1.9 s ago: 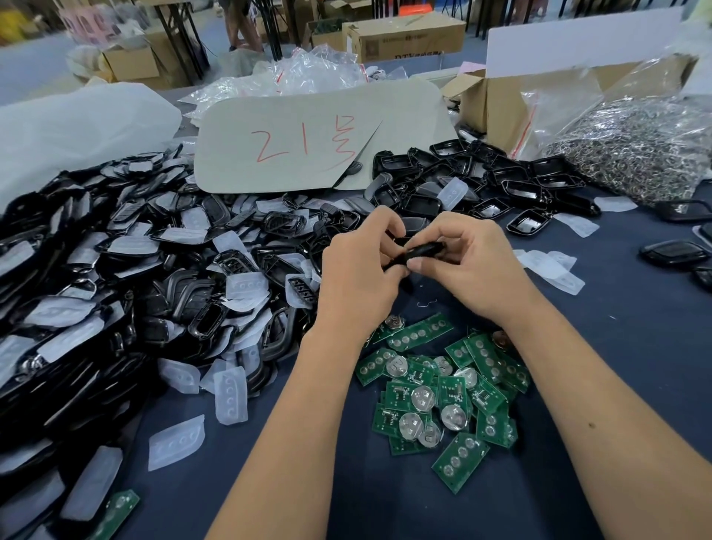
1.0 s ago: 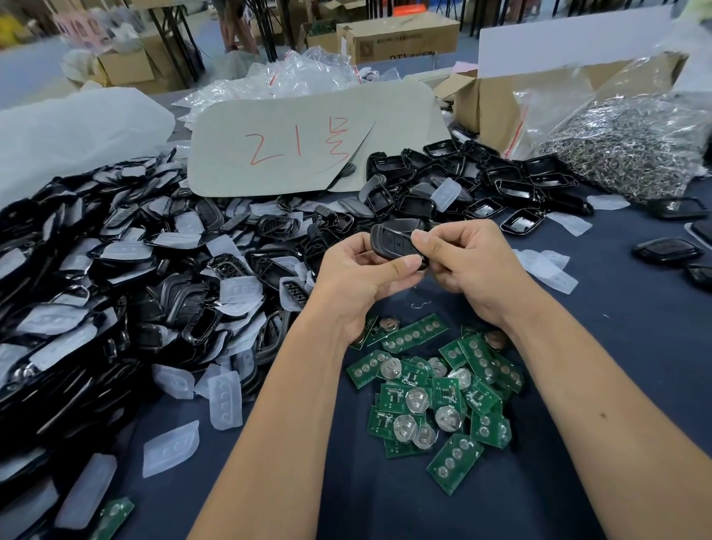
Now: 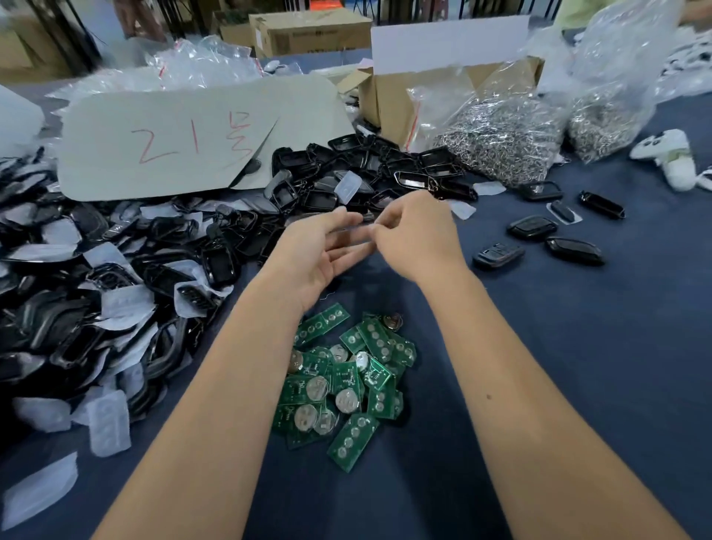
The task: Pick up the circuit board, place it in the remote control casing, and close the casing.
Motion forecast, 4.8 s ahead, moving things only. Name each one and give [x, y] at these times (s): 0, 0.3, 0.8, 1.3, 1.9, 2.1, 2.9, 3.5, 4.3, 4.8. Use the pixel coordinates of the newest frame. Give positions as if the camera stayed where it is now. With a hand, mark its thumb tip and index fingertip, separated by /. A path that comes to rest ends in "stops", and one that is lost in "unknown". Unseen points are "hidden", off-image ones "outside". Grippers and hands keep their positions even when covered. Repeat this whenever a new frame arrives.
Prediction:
green circuit board: [322, 324] [322, 324] [314, 316] [328, 282] [309, 234] [306, 227] [301, 242] [285, 237] outside outside
black remote casing back half: hidden hidden [289, 242] [293, 246] [281, 256] [291, 255] [293, 252] [282, 235] outside outside
left hand: [346, 215]/[362, 225] [323, 240]/[331, 242] [270, 261]/[291, 223] [299, 269]/[290, 273] [253, 215]/[271, 242] [269, 237]/[277, 239] [277, 242]/[278, 245] [277, 241]/[258, 231] outside unknown
right hand: [375, 228]/[370, 234] [335, 264]/[347, 265] [315, 313]/[329, 304] [306, 279]/[293, 283] [313, 229]/[311, 219] [312, 220]/[315, 215] [305, 235]/[313, 232] [293, 238]/[292, 231] outside outside

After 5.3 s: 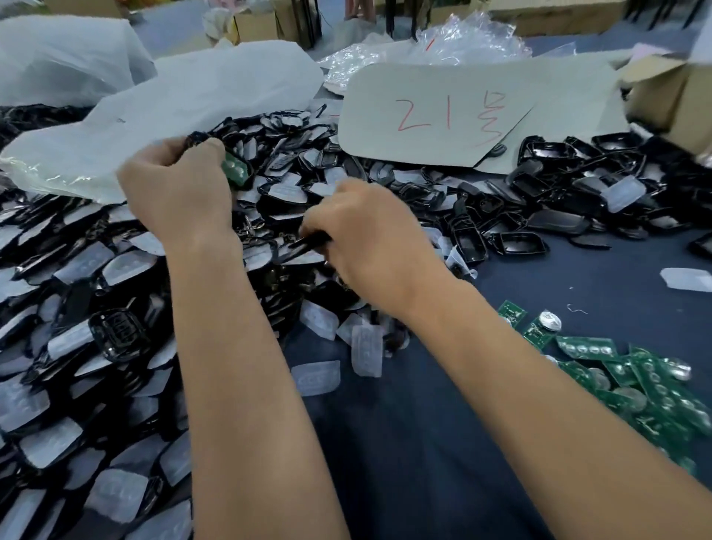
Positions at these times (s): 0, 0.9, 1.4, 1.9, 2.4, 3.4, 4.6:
green circuit board: [233, 168] [544, 275] stops
black remote casing back half: [220, 159] [546, 278] stops
black remote casing front half with button pad: [308, 247] [598, 232] [634, 223] [575, 228] [581, 219] [575, 238] [564, 244]
left hand: [227, 142]/[224, 132] [574, 200]/[577, 207] [599, 220]/[640, 220] [561, 227]/[558, 233] [566, 224]/[568, 215] [553, 250]/[561, 233] [552, 242]/[557, 241]
right hand: [343, 237]/[310, 230] [577, 246]/[584, 250] [650, 240]/[602, 239] [597, 234]/[589, 215] [599, 228]/[598, 202] [587, 216]/[577, 224] [563, 233]/[583, 244]

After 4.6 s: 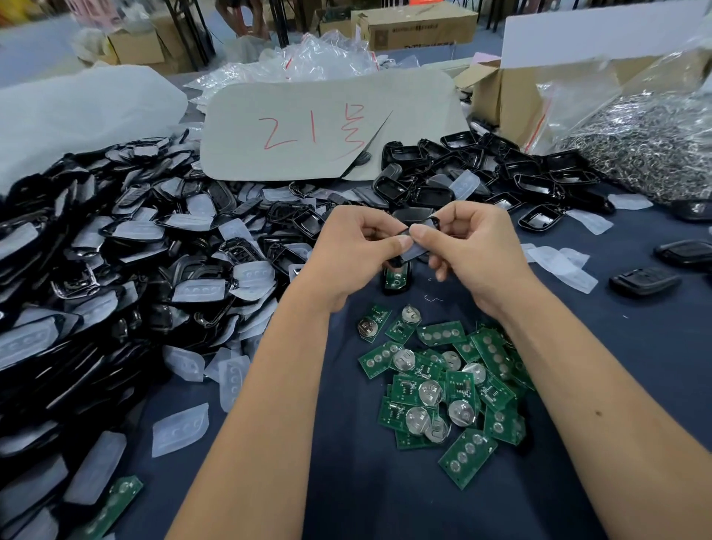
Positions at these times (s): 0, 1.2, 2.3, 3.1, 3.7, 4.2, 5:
black remote casing front half with button pad: [413, 242] [415, 212] [412, 224] [414, 228] [413, 224] [410, 224] [427, 206]
left hand: [405, 241]/[407, 240] [410, 224]/[410, 215] [404, 235]/[404, 231] [408, 238]/[407, 234] [407, 236]/[407, 228] [407, 234]/[404, 230] [417, 226]/[424, 220]
right hand: [413, 232]/[429, 239] [426, 214]/[417, 216] [423, 230]/[423, 202] [428, 235]/[419, 216] [425, 234]/[419, 208] [425, 235]/[424, 211] [419, 212]/[427, 198]

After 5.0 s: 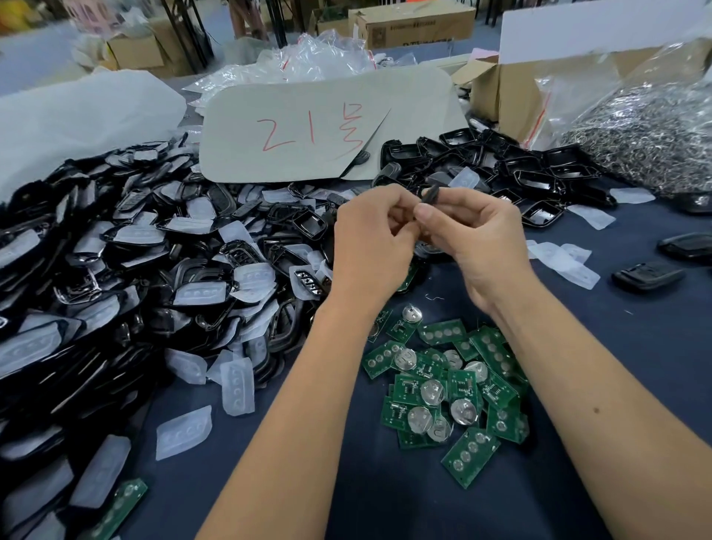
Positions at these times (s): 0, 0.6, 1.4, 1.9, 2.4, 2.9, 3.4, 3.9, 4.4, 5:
green circuit board: [408, 276] [404, 291] [390, 223] [398, 230] hidden hidden hidden hidden hidden hidden
black remote casing back half: [412, 277] [409, 283] [391, 223] [399, 230] [421, 234] [413, 241] [415, 243] [416, 245] [420, 232] [400, 231]
black remote casing front half with button pad: [426, 205] [449, 214] [441, 220] [430, 229] [424, 228] [417, 236] [416, 238] [417, 240] [422, 229] [400, 229]
left hand: [416, 225]/[423, 219] [418, 277]/[408, 259] [392, 229]/[383, 226] [401, 235]/[392, 230] [419, 236]/[424, 233] [425, 253]/[423, 247] [406, 257]/[401, 238] [404, 263]/[401, 246] [418, 259]/[405, 245] [415, 252]/[396, 230]
right hand: [418, 211]/[426, 197] [461, 197]/[444, 198] [455, 207]/[436, 205] [443, 219]/[429, 213] [429, 223]/[430, 217] [415, 222]/[431, 231] [423, 251]/[424, 231] [419, 256]/[422, 236] [409, 240]/[411, 226] [418, 232]/[416, 220]

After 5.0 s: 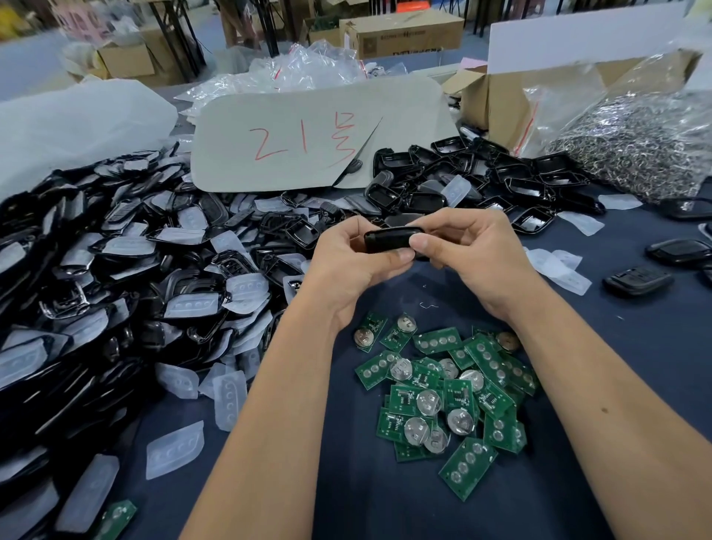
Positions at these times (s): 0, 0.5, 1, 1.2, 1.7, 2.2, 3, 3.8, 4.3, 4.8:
black remote casing back half: [394, 242] [404, 241] [407, 238] [411, 242] [411, 240] [407, 233] [411, 242] [415, 250] [464, 244] [598, 258]
black remote casing front half with button pad: [394, 237] [404, 238] [407, 235] [411, 238] [411, 237] [407, 230] [411, 238] [415, 247] [464, 240] [598, 254]
left hand: [409, 261]/[389, 239] [407, 253]/[398, 235] [390, 247]/[388, 232] [392, 250]/[390, 236] [390, 249]/[388, 235] [388, 249]/[388, 221] [390, 246]/[388, 225] [391, 254]/[380, 249] [438, 239]/[438, 244] [542, 277]/[550, 259]
right hand: [412, 240]/[409, 228] [417, 233]/[408, 226] [417, 246]/[410, 220] [427, 225]/[419, 236] [427, 219]/[419, 232] [410, 255]/[411, 229] [403, 261]/[399, 236] [409, 263]/[399, 228] [439, 266]/[443, 241] [581, 267]/[570, 235]

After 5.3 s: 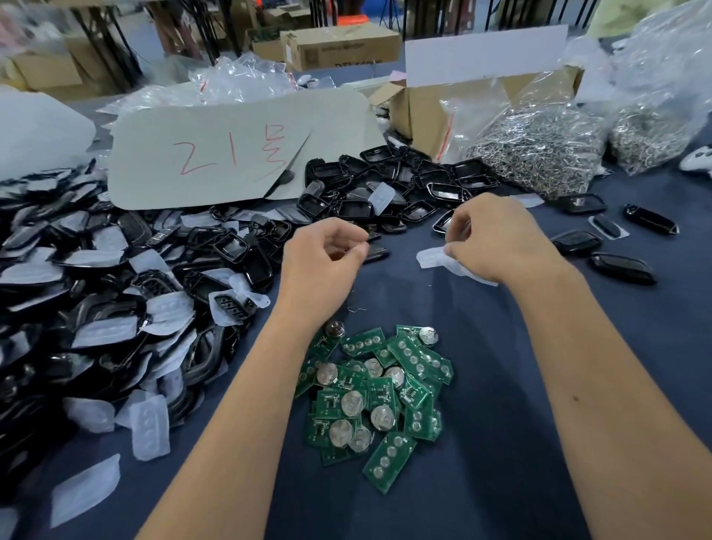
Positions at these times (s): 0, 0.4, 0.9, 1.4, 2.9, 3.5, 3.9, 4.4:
green circuit board: [363, 342] [363, 342] [348, 296] [334, 254] [350, 240] [356, 233] [344, 238] [333, 244]
black remote casing back half: hidden hidden [313, 252] [288, 249] [325, 270] [331, 256] [330, 253] [325, 256]
left hand: [361, 248]/[366, 242] [343, 263]/[336, 254] [330, 264]/[311, 243] [294, 246]/[288, 231] [328, 248]/[325, 235] [309, 250]/[314, 250] [313, 251]/[309, 256] [313, 253]/[312, 258]
right hand: [451, 249]/[447, 249] [359, 284]/[366, 278] [347, 335]/[355, 321] [327, 256]/[324, 243] [348, 236]/[343, 219] [352, 224]/[363, 223] [342, 224]/[358, 229] [329, 232]/[347, 234]

